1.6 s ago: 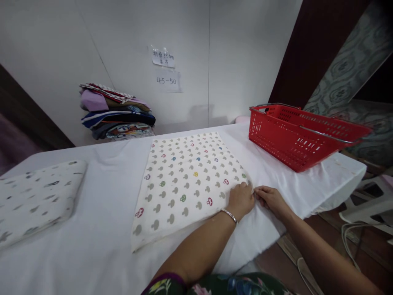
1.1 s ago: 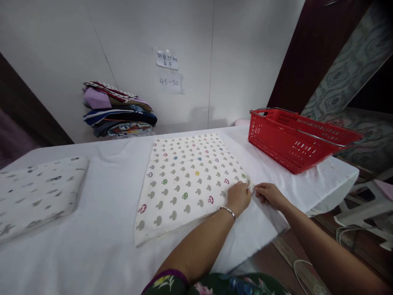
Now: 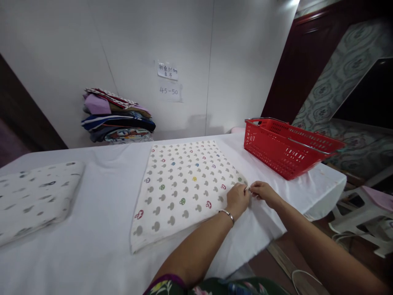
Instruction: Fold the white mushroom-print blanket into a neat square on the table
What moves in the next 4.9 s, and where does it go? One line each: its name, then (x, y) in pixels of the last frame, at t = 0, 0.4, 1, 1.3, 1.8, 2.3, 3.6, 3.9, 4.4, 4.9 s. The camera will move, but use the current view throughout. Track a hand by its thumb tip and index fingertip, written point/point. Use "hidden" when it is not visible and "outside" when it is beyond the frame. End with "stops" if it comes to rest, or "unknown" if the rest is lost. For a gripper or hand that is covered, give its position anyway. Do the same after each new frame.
left hand: (246, 190)/(248, 191) (250, 197)/(248, 193) (243, 191)/(245, 186) (243, 191)/(244, 186) (246, 191)/(247, 188) (244, 190)/(246, 194) (248, 195)/(250, 193) (247, 194)/(249, 190) (250, 198)/(251, 194) (225, 211)/(230, 210)

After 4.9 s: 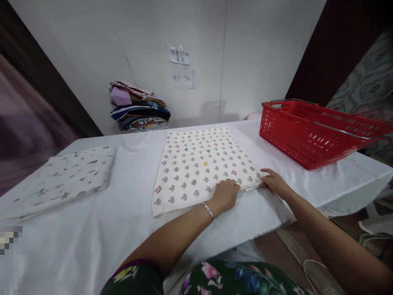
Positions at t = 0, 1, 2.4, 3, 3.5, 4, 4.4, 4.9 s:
white mushroom-print blanket: (203, 163) (208, 161) (205, 156) (207, 158) (208, 161) (203, 160) (203, 157) (204, 147)
left hand: (232, 193)/(237, 193) (175, 211)/(185, 201) (158, 215)/(162, 204) (176, 141)/(173, 138) (177, 140)/(173, 139) (255, 193)/(250, 177) (249, 168)/(248, 165) (238, 150)/(235, 152)
right hand: (261, 179)/(259, 171) (263, 185)/(258, 179) unknown

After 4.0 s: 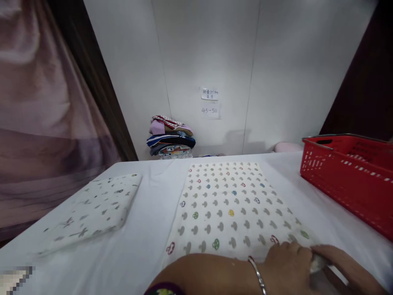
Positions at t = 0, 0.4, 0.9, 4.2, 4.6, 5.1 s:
white mushroom-print blanket: (231, 206) (233, 207) (236, 197) (218, 210) (220, 209) (220, 206)
left hand: outside/(310, 258) (310, 246)/(305, 236) (297, 225)/(292, 227) (151, 271)/(163, 258) (205, 267)/(207, 261) (206, 253)/(210, 250)
right hand: (321, 267)/(315, 252) (317, 244)/(309, 224) (279, 197)/(274, 191) unknown

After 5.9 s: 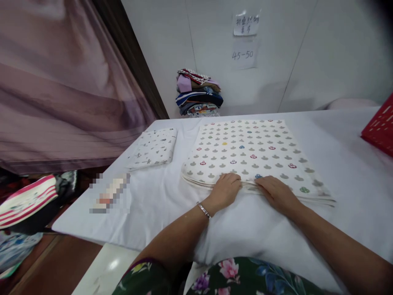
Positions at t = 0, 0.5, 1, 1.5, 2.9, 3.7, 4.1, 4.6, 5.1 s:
left hand: (240, 186)/(240, 188) (239, 186)/(239, 189) (238, 184)/(238, 188) (238, 184)/(238, 187) (237, 191)/(238, 193) (238, 187)/(238, 190) (239, 190)/(242, 192) (247, 190)/(249, 192) (246, 190)/(249, 190)
right hand: (262, 187)/(254, 183) (260, 190)/(251, 185) (262, 188)/(254, 185) (259, 187)/(254, 184) (266, 193)/(258, 193) (264, 192)/(257, 189) stops

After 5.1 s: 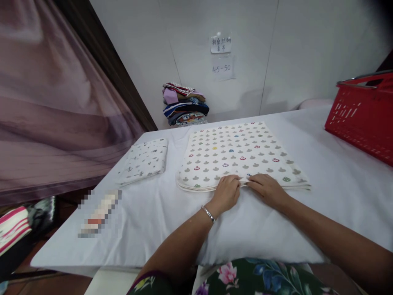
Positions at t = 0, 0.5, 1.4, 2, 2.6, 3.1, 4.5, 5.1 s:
right hand: (254, 186)/(247, 185) (257, 186)/(251, 187) (273, 186)/(263, 181) (307, 178)/(317, 188) (301, 182)/(317, 190) (308, 179)/(322, 183) (292, 184)/(292, 189) (282, 181)/(277, 183)

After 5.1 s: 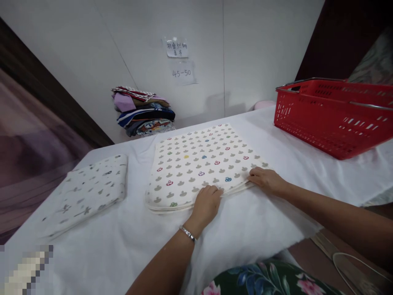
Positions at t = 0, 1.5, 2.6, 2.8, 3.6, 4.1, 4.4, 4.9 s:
left hand: (218, 198)/(223, 195) (218, 197)/(223, 195) (218, 198)/(223, 193) (218, 198)/(224, 193) (220, 198)/(224, 197) (221, 200)/(226, 195) (234, 197)/(234, 195) (239, 192)/(239, 193)
right hand: (252, 179)/(249, 181) (254, 183)/(257, 188) (253, 182)/(255, 186) (253, 182)/(254, 185) (258, 183)/(258, 187) (261, 187)/(252, 187) (262, 187)/(252, 183) (264, 187)/(257, 186)

